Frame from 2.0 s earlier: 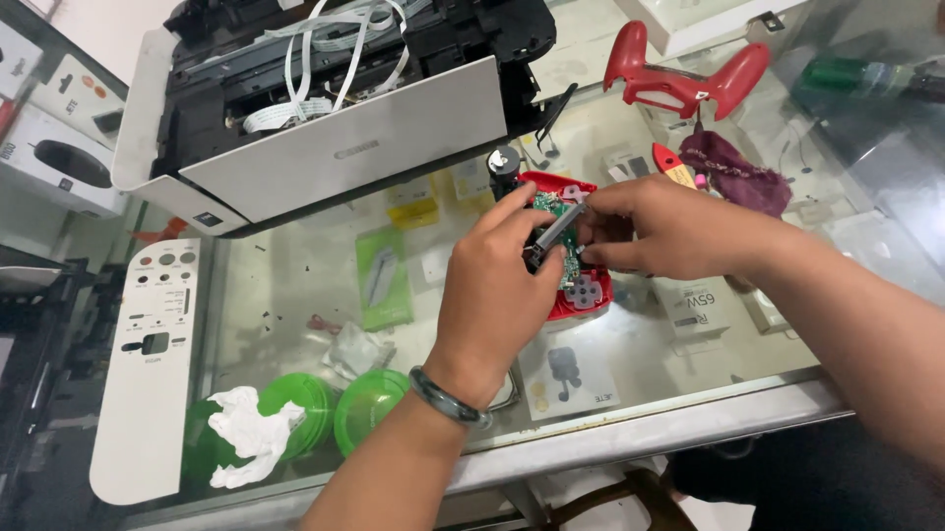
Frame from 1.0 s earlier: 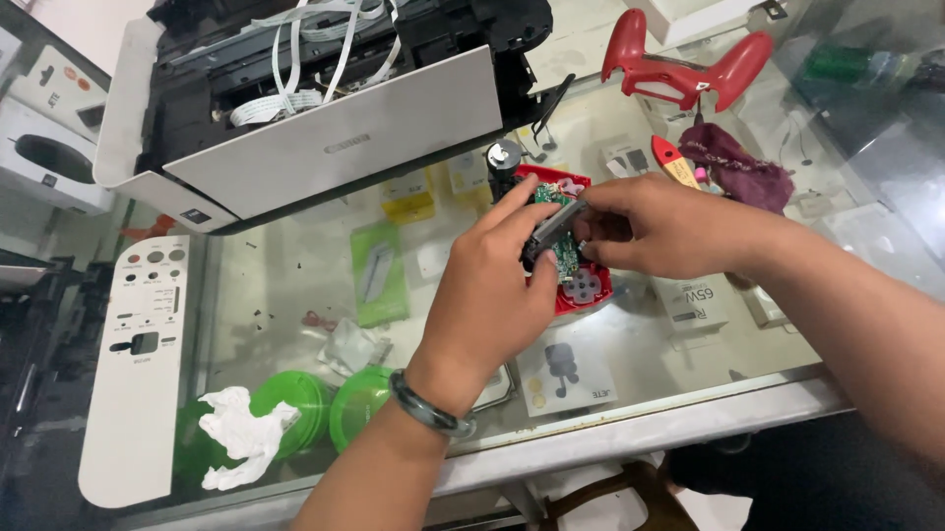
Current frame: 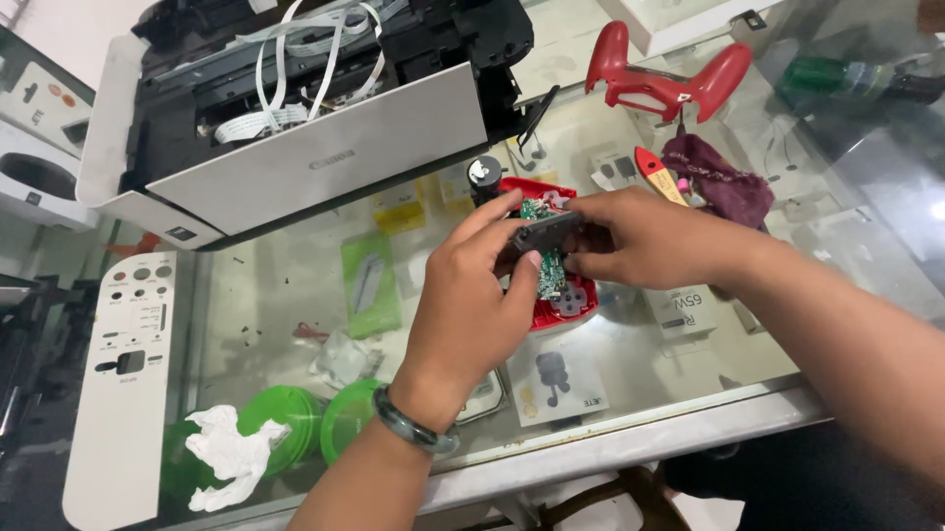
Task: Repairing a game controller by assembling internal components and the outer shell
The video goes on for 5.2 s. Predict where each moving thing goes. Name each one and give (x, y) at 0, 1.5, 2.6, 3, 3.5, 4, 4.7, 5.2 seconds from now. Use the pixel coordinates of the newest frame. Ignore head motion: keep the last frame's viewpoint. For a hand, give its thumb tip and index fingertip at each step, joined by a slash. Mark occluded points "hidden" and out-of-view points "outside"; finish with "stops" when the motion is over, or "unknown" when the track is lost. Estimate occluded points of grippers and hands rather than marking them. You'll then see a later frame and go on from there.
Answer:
green circuit board with black frame and battery: (543, 251) (534, 253) (520, 251) (518, 248) (522, 247) (518, 247) (510, 252) (515, 258)
red controller front shell with button pads: (563, 265) (603, 285) stops
left hand: (529, 253)/(538, 224) (515, 256)/(519, 212) (490, 243)/(486, 191) (522, 245)/(483, 203) (534, 250)/(497, 194) (531, 255)/(508, 198) (504, 250)/(471, 206) (509, 256)/(499, 203)
right hand: (578, 263)/(573, 254) (570, 250)/(557, 237) (592, 198)/(595, 197) (554, 266)/(545, 253) (556, 278)/(544, 259) (560, 277)/(548, 260) (682, 235)/(679, 246) (659, 280)/(672, 271)

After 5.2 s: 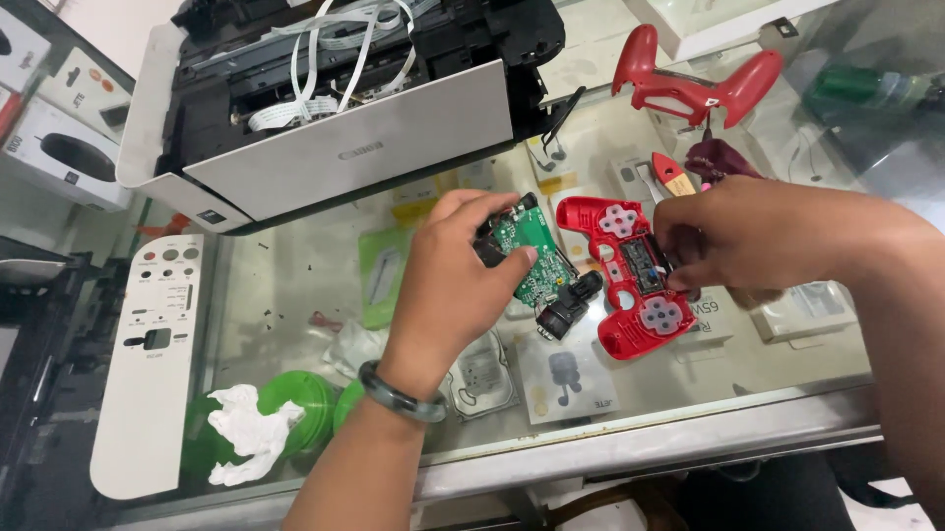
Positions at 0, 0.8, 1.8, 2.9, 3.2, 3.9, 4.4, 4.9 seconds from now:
green circuit board with black frame and battery: (534, 254) (487, 265) (479, 265) (538, 264) (531, 263) (540, 247) stops
red controller front shell with button pads: (628, 276) (596, 276) (568, 282) (579, 288) (567, 283) (564, 296) (571, 289) (588, 283)
left hand: (528, 251)/(521, 199) (475, 250)/(469, 206) (465, 254)/(458, 209) (536, 292)/(521, 199) (520, 266)/(515, 203) (535, 269)/(540, 195) (540, 265)/(529, 197) (545, 275)/(537, 207)
right hand: (676, 282)/(690, 274) (645, 242)/(630, 252) (604, 278)/(596, 270) (576, 261)/(571, 256) (576, 269)/(567, 259) (575, 274)/(574, 260) (594, 271)/(591, 267) (625, 258)/(611, 257)

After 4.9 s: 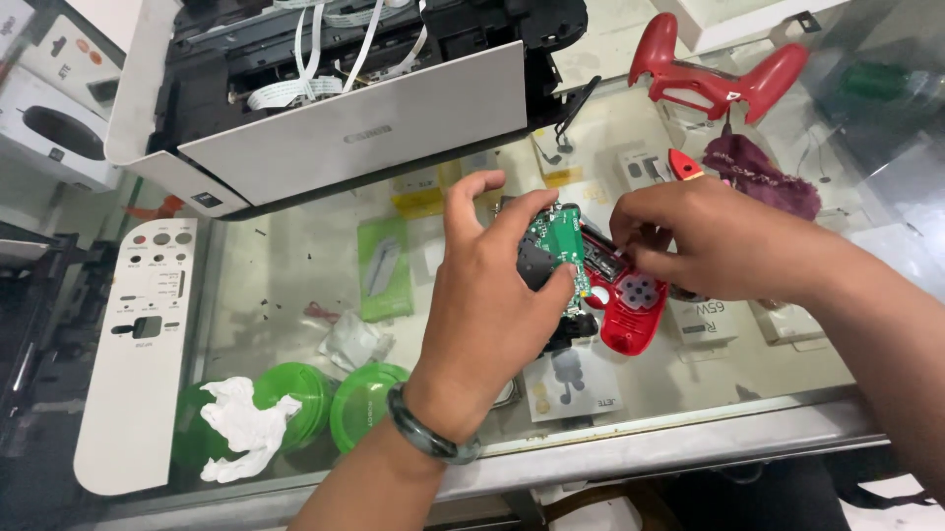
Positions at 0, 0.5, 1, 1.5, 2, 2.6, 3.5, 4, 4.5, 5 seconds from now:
green circuit board with black frame and battery: (558, 248) (562, 250) (565, 256) (566, 256) (568, 256) (572, 259) (579, 245) stops
red controller front shell with button pads: (614, 280) (616, 284) (619, 295) (619, 296) (621, 298) (624, 302) (636, 307) stops
left hand: (563, 271)/(557, 199) (565, 272)/(557, 204) (569, 278)/(567, 208) (568, 278)/(564, 208) (572, 279)/(567, 210) (576, 281)/(571, 216) (582, 270)/(578, 206) (580, 271)/(563, 193) (583, 266)/(557, 193) (585, 274)/(563, 203)
right hand: (641, 255)/(627, 254) (640, 259)/(624, 261) (663, 274)/(655, 283) (663, 276)/(646, 288) (640, 280)/(633, 289) (624, 271)/(624, 284) (611, 263)/(612, 245) (612, 276)/(615, 259) (616, 271)/(637, 239) (619, 276)/(643, 240)

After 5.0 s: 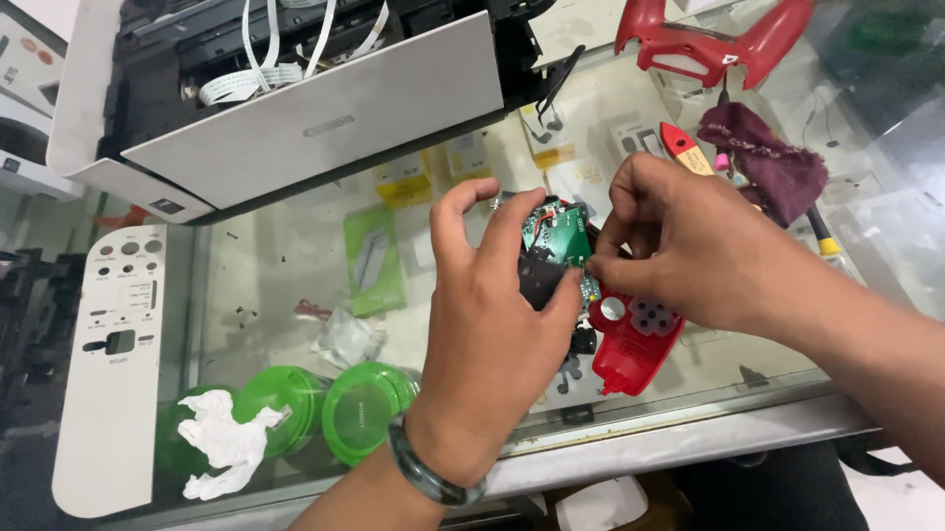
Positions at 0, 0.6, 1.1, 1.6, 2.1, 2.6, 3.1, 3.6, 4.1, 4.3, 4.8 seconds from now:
left hand: (570, 274)/(541, 198) (561, 268)/(531, 201) (555, 266)/(530, 202) (554, 263)/(516, 196) (559, 267)/(516, 195) (557, 270)/(518, 195) (559, 269)/(527, 197) (556, 259)/(523, 195) (563, 267)/(536, 202) (572, 273)/(542, 206) (571, 287)/(547, 207)
right hand: (610, 272)/(634, 232) (607, 266)/(643, 244) (603, 264)/(652, 253) (591, 265)/(656, 253) (596, 275)/(659, 256) (599, 277)/(659, 264) (606, 271)/(661, 256) (609, 259)/(632, 261) (604, 268)/(618, 269) (604, 273)/(615, 268) (607, 279)/(616, 271)

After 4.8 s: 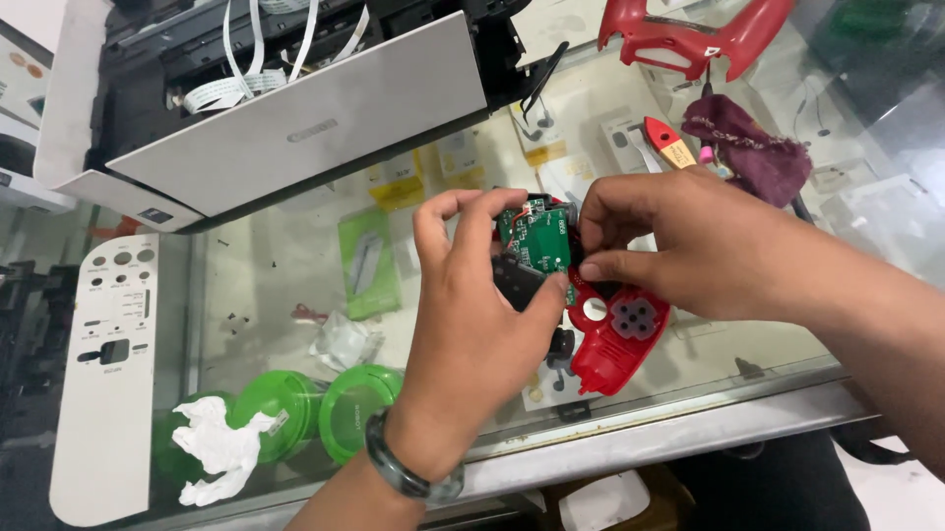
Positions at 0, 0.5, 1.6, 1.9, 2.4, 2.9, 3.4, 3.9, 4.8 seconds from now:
green circuit board with black frame and battery: (539, 251) (542, 254) (546, 257) (551, 257) (557, 261) (558, 260) (560, 261) (555, 258) (517, 273)
red controller front shell with button pads: (611, 304) (609, 307) (609, 308) (612, 311) (616, 318) (619, 321) (623, 320) (625, 317) (594, 309)
left hand: (554, 283)/(527, 203) (546, 283)/(530, 202) (546, 288)/(536, 213) (552, 289)/(542, 215) (560, 289)/(548, 218) (563, 290)/(551, 217) (564, 287)/(550, 215) (557, 284)/(542, 214) (513, 270)/(496, 194)
right hand: (592, 273)/(600, 265) (592, 278)/(599, 284) (610, 281)/(606, 277) (616, 282)/(622, 282) (610, 287)/(616, 258) (613, 287)/(630, 246) (611, 286)/(642, 236) (598, 284)/(639, 229) (592, 188)/(589, 183)

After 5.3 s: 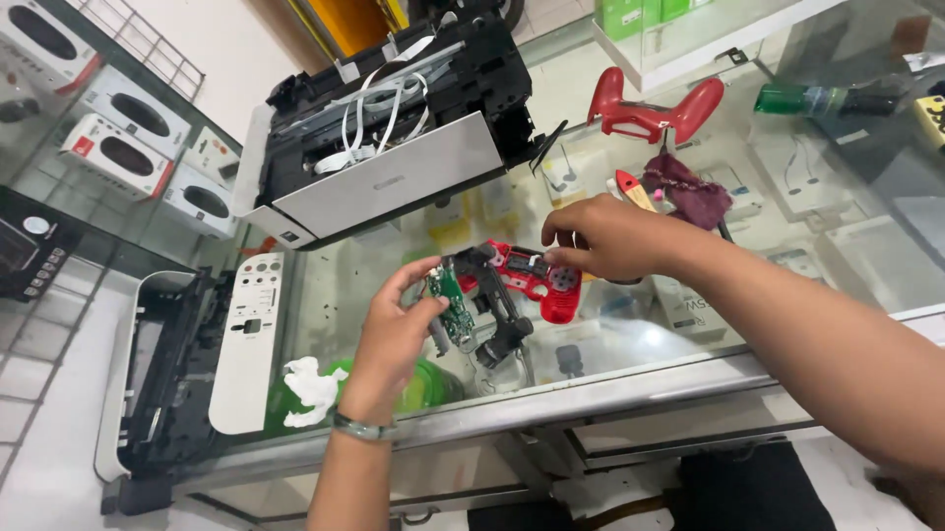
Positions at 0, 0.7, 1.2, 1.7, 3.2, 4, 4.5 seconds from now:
green circuit board with black frame and battery: (461, 307) (432, 313) (497, 281) (507, 288) (478, 282) (495, 304) (494, 303)
red controller front shell with button pads: (524, 276) (517, 270) (528, 234) (532, 238) (535, 249) (532, 293) (530, 292)
left hand: (444, 303)/(440, 259) (410, 304)/(394, 266) (463, 271)/(463, 258) (497, 283)/(490, 273) (473, 254)/(473, 256) (502, 281)/(501, 277) (498, 277)/(500, 272)
right hand: (551, 252)/(552, 247) (555, 259)/(561, 248) (552, 210)/(539, 205) (555, 232)/(554, 232) (556, 242)/(567, 251) (535, 303)/(536, 320) (530, 304)/(527, 318)

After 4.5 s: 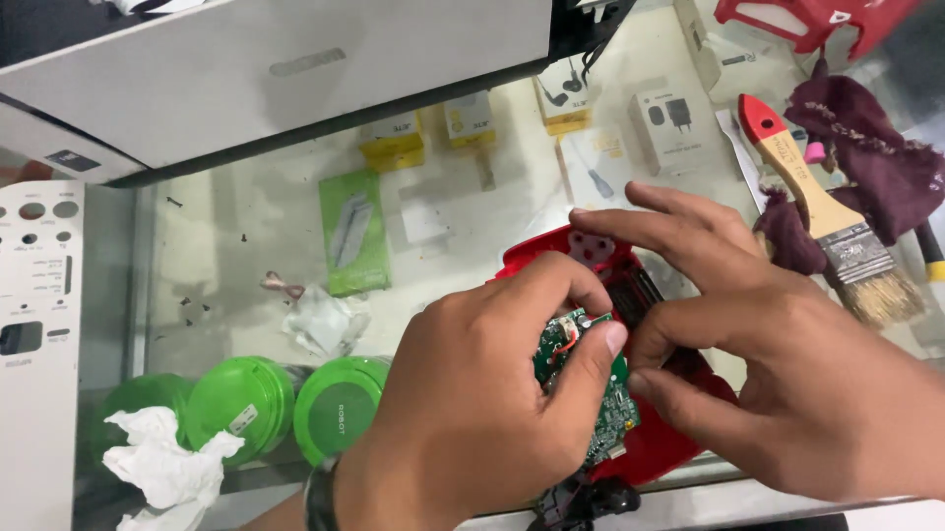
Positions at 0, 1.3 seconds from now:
right hand: (648, 380)/(639, 405) (642, 382)/(655, 419)

